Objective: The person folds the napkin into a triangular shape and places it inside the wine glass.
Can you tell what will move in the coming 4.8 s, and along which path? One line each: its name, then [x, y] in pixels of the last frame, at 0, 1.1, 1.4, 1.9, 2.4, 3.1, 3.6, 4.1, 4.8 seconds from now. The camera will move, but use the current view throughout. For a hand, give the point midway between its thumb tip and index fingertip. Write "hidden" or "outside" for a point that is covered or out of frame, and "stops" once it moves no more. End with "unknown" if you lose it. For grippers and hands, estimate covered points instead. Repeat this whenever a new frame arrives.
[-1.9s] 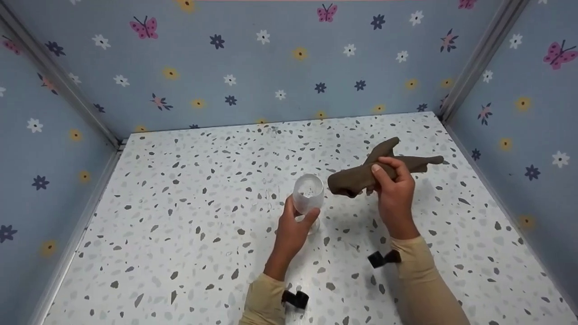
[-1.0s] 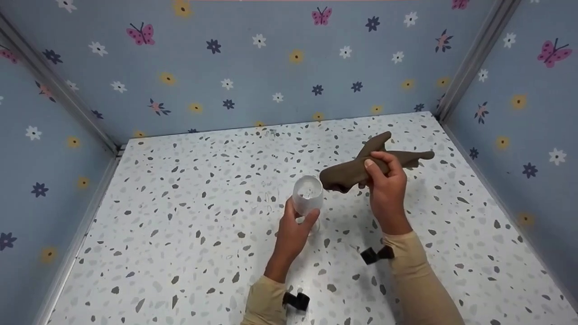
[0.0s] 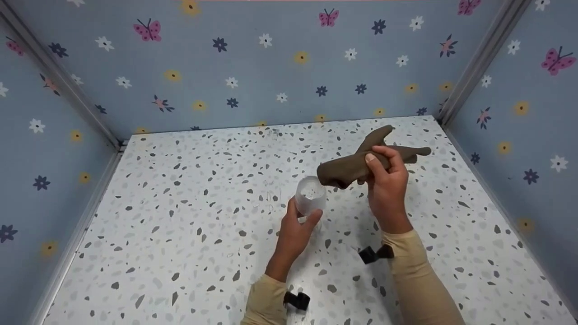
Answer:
brown cloth napkin: [364, 161] [354, 160] [353, 158] [354, 157] [355, 154] [356, 149] [350, 147] [345, 149] [338, 153]
right hand: [364, 147] [345, 148] [341, 150] [334, 158] [329, 159] [321, 159] [315, 163] [311, 165] [306, 169]

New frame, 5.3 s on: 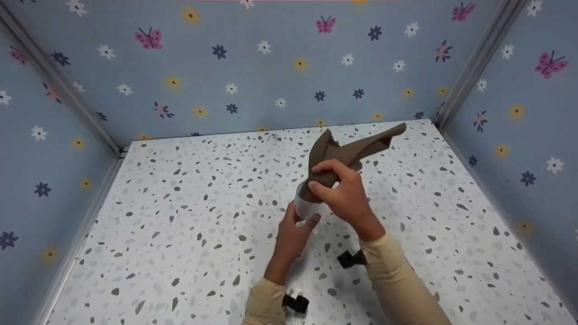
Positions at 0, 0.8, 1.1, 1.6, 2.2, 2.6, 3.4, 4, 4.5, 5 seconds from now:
brown cloth napkin: [334, 157] [332, 159] [332, 159] [331, 160] [331, 160] [330, 160] [331, 164] [337, 167] stops

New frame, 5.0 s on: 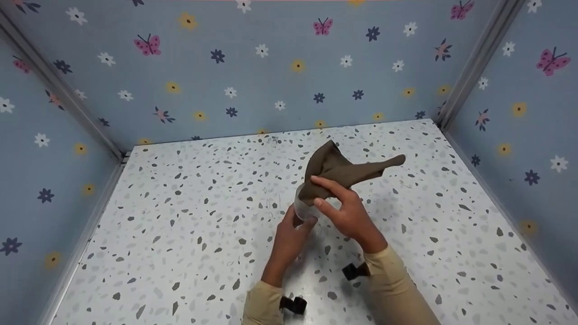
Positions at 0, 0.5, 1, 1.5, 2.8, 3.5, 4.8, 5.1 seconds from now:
right hand: [307, 186] [311, 180] [313, 178] [313, 179] [314, 183] [315, 183] [318, 188] [318, 192]

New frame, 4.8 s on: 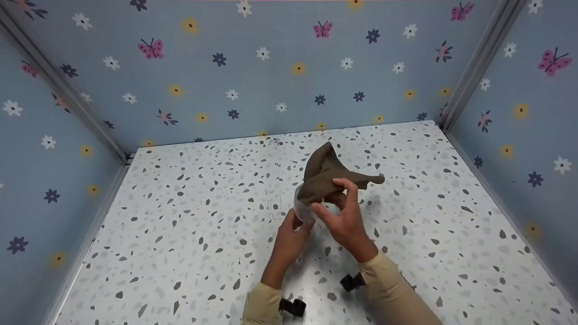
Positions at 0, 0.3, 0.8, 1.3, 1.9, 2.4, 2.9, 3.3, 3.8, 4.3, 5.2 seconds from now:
left hand: [303, 207] [303, 207] [303, 207] [302, 206] [294, 198] [291, 192] [295, 190] [295, 190] [293, 189] [297, 187] [304, 183]
right hand: [318, 189] [317, 193] [317, 193] [318, 194] [317, 196] [317, 198] [315, 199] [313, 201] [311, 198] stops

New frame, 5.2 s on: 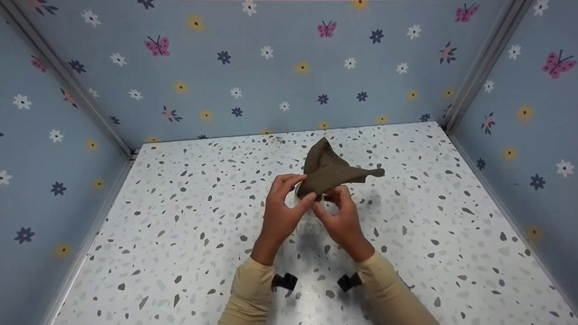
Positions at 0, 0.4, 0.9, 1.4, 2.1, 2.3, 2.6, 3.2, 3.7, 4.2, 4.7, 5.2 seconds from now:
left hand: [305, 180] [308, 177] [312, 177] [313, 177] [311, 175] [308, 174] [304, 172] [302, 166] stops

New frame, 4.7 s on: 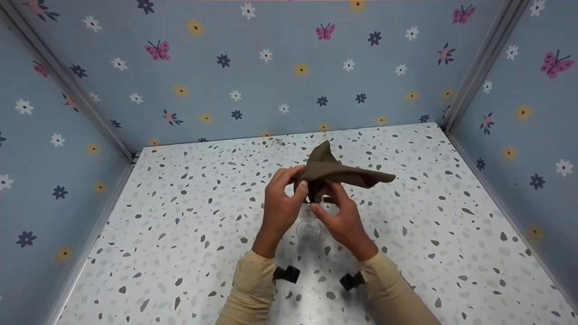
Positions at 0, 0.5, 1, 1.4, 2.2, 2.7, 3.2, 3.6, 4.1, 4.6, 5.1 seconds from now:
left hand: [299, 169] [300, 169] [297, 167] [295, 167] [297, 170] [297, 171] [291, 171] [291, 172] [290, 178] [285, 176] [275, 167]

